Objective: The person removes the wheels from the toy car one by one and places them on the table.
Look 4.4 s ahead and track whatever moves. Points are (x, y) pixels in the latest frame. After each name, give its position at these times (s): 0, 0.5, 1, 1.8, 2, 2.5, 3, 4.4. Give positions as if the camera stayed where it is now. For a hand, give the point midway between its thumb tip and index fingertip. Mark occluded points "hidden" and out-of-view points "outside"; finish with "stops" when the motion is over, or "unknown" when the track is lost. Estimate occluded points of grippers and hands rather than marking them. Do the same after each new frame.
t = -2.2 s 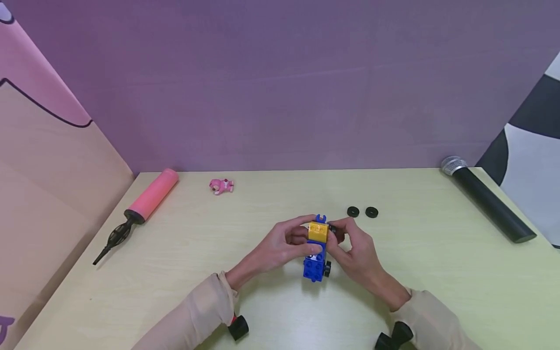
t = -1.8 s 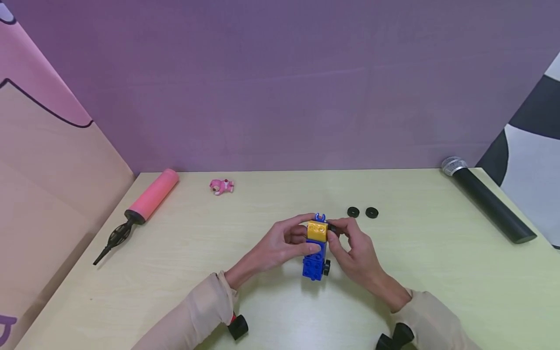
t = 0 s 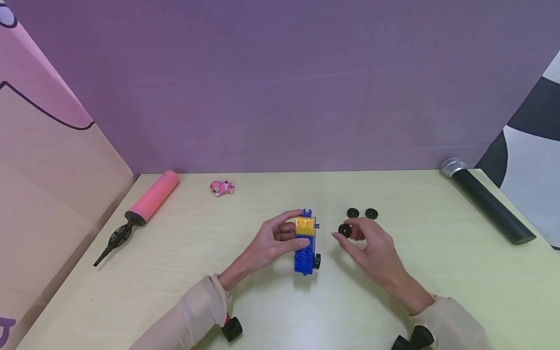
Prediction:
black toy wheel: (345, 230) (360, 227) (381, 221) (394, 215) stops
right hand: (348, 230) (364, 224) (384, 220) (395, 213) (396, 211) (394, 211) (393, 211) (365, 236)

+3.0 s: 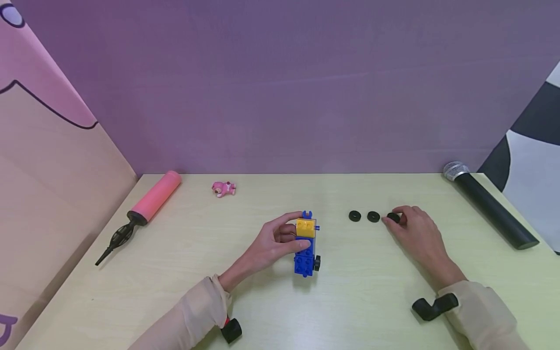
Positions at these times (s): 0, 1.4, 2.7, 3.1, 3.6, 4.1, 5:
black toy wheel: (318, 262) (320, 262) (320, 262) (321, 260) (326, 262) (324, 259) (330, 262)
right hand: (395, 214) (367, 238) (328, 256) (329, 257) (332, 259) (332, 256) (337, 262)

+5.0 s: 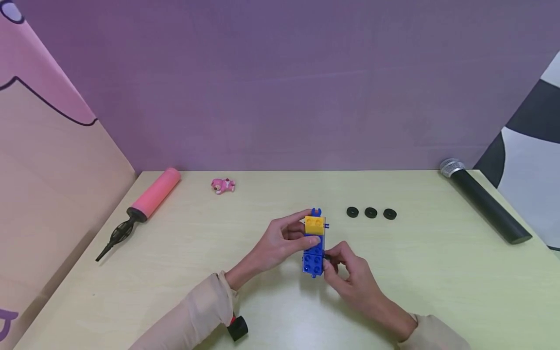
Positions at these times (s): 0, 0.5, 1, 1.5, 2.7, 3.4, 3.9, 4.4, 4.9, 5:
blue and yellow toy car: (314, 243) (311, 239) (312, 241) (312, 241) (305, 238) stops
black toy wheel: (327, 258) (325, 253) (326, 255) (326, 257) (346, 246) (368, 236) (388, 228) (403, 222) (410, 218) (411, 217)
left hand: (325, 222) (322, 218) (322, 218) (321, 219) (315, 218) stops
right hand: (334, 258) (333, 251) (333, 253) (333, 254) (350, 244) (372, 233) (390, 225) (404, 219) (410, 215) (411, 214)

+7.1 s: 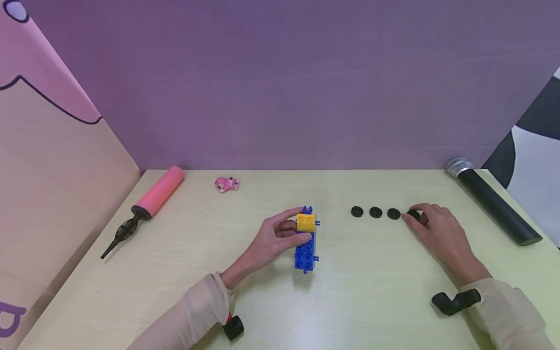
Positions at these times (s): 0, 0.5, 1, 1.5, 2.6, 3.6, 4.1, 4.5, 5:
left hand: (317, 221) (317, 220) (318, 221) (317, 220) (320, 220) (320, 218) (315, 218) (313, 228) (305, 234)
right hand: (414, 212) (415, 212) (416, 210) (419, 210) (370, 229) (331, 252) (334, 246) stops

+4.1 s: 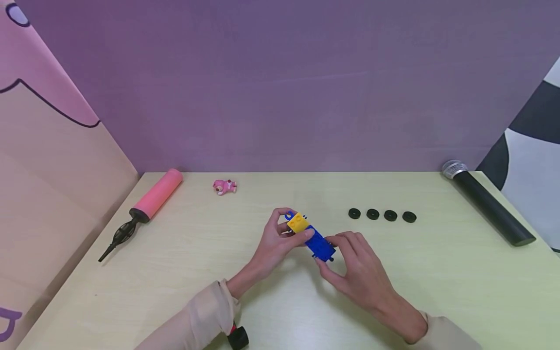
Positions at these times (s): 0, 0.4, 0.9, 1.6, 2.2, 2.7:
left hand: (313, 220) (311, 229) (303, 235) (302, 240) (299, 232) (299, 230)
right hand: (332, 248) (335, 245) (336, 246) (335, 244) (332, 236) (330, 233)

